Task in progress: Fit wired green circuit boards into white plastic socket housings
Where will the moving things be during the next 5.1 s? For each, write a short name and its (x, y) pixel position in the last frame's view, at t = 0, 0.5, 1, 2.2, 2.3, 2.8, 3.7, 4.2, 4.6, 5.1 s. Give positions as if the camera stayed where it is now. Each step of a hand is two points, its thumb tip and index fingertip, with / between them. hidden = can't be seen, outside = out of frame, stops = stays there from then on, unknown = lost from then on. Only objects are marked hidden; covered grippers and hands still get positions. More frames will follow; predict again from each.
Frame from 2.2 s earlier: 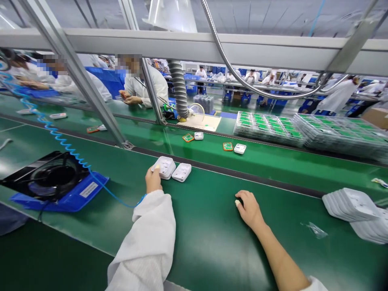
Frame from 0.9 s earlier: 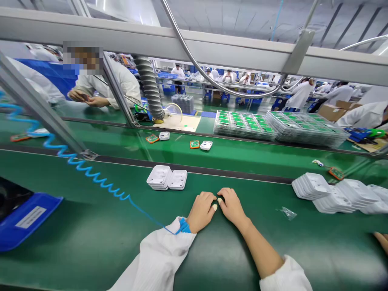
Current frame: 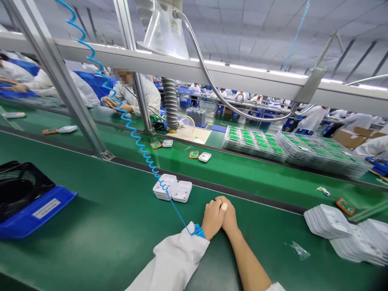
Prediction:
orange-rimmed wired green circuit board: (346, 207) (346, 207) (346, 207) (346, 207) (346, 207) (346, 207) (346, 207) (346, 207) (346, 207) (267, 186)
right hand: (216, 203)/(215, 203) (214, 203)/(214, 206) (213, 205)/(214, 208) (214, 206)/(214, 209) (214, 207)/(214, 209) (214, 206)/(214, 209) (215, 206)/(214, 209) (214, 206)/(214, 209) (244, 197)/(244, 193) (267, 186)/(276, 186)

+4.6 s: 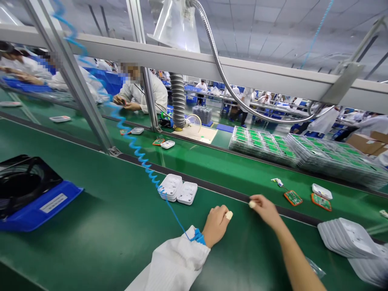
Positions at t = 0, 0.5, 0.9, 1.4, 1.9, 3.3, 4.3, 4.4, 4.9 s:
orange-rimmed wired green circuit board: (293, 197) (279, 194) (252, 217) (231, 269) (221, 267) (218, 276) (244, 274) (242, 278) (245, 273)
white plastic socket housing: (187, 192) (187, 192) (187, 192) (187, 192) (187, 192) (187, 192) (224, 224) (226, 229) (232, 239)
left hand: (229, 211)/(228, 219) (230, 212)/(228, 219) (226, 213)/(227, 216) (219, 215)/(216, 218) (227, 236)/(227, 234) (229, 240)/(230, 236) (217, 219)/(218, 219) (216, 219)/(217, 221) (224, 238)/(231, 221)
right hand: (253, 203)/(252, 199) (275, 192)/(285, 192) (251, 216)/(255, 212) (232, 218)/(229, 212) (242, 239)/(237, 238) (237, 238)/(232, 236) (239, 237)/(237, 233) (236, 238)/(234, 234) (242, 236)/(236, 229)

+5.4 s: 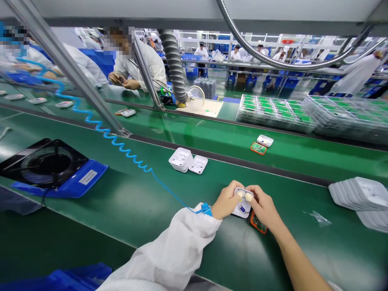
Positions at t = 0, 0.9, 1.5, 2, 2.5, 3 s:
orange-rimmed wired green circuit board: (258, 222) (265, 203) (266, 204) (266, 206) (253, 190) hidden
white plastic socket housing: (242, 203) (241, 198) (241, 199) (241, 200) (236, 193) (239, 202)
left hand: (240, 194)/(243, 191) (236, 188)/(241, 189) (236, 188)/(240, 187) (236, 189)/(241, 187) (230, 184)/(235, 181) (238, 190)/(247, 189)
right hand: (247, 195)/(246, 193) (242, 199)/(242, 201) (242, 197)/(241, 200) (242, 199)/(241, 202) (242, 200)/(241, 197) (243, 204)/(239, 192)

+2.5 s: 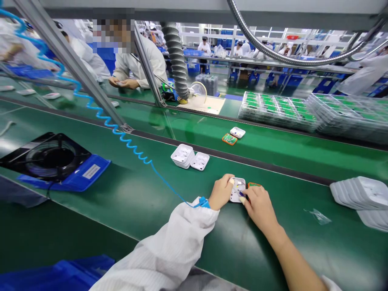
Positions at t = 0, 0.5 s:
white plastic socket housing: (238, 190) (241, 198)
left hand: (232, 180)/(237, 178) (239, 187)/(249, 186)

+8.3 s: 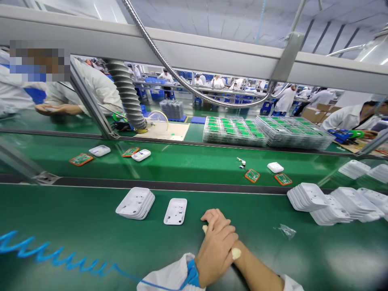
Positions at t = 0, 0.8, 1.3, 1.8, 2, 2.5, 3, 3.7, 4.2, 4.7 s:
orange-rimmed wired green circuit board: (252, 175) (231, 177) (221, 258) (222, 258) (220, 257) (219, 261) (212, 247) (213, 250) (213, 250) (211, 244)
left hand: (236, 249)/(241, 236) (212, 212)/(212, 203) (203, 210)/(207, 208) (216, 229)/(216, 226) (218, 230)/(215, 223) (215, 234)/(216, 237) (214, 224)/(212, 221) (212, 229)/(215, 228) (210, 226)/(213, 225) (169, 211)/(171, 209)
right hand: (207, 220)/(199, 219) (232, 176)/(238, 175) (222, 211)/(221, 212) (211, 206)/(213, 207) (208, 206)/(210, 206) (212, 207)/(214, 207) (222, 224)/(218, 224) (222, 225)/(218, 229) (220, 224)/(215, 221) (208, 212)/(213, 213)

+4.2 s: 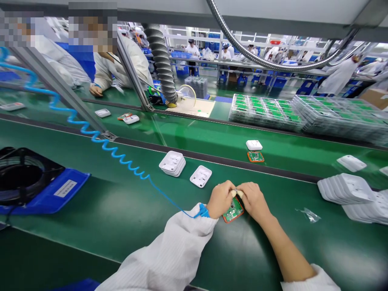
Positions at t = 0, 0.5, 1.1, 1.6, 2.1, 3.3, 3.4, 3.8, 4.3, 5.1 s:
orange-rimmed wired green circuit board: (233, 210) (230, 206) (236, 212) (240, 210) (240, 210) (249, 194) (250, 195) (251, 195) (251, 194) (240, 185)
white plastic socket housing: (201, 176) (203, 174) (223, 185) (230, 189) (230, 191) (228, 193) (229, 193) (229, 193) (229, 193) (225, 188)
left hand: (232, 192)/(235, 191) (197, 174)/(198, 172) (214, 183)/(221, 175) (223, 192)/(228, 174) (223, 193)/(229, 176) (224, 182)/(226, 183) (224, 183)/(227, 184) (224, 183)/(228, 183) (224, 184)/(228, 183) (219, 180)/(223, 176)
right hand: (242, 192)/(237, 189) (230, 182)/(234, 183) (236, 190)/(230, 184) (241, 189)/(234, 183) (241, 188)/(234, 183) (230, 193)/(227, 194) (230, 192)/(228, 193) (231, 192)/(229, 194) (232, 193)/(228, 195) (231, 194)/(231, 193)

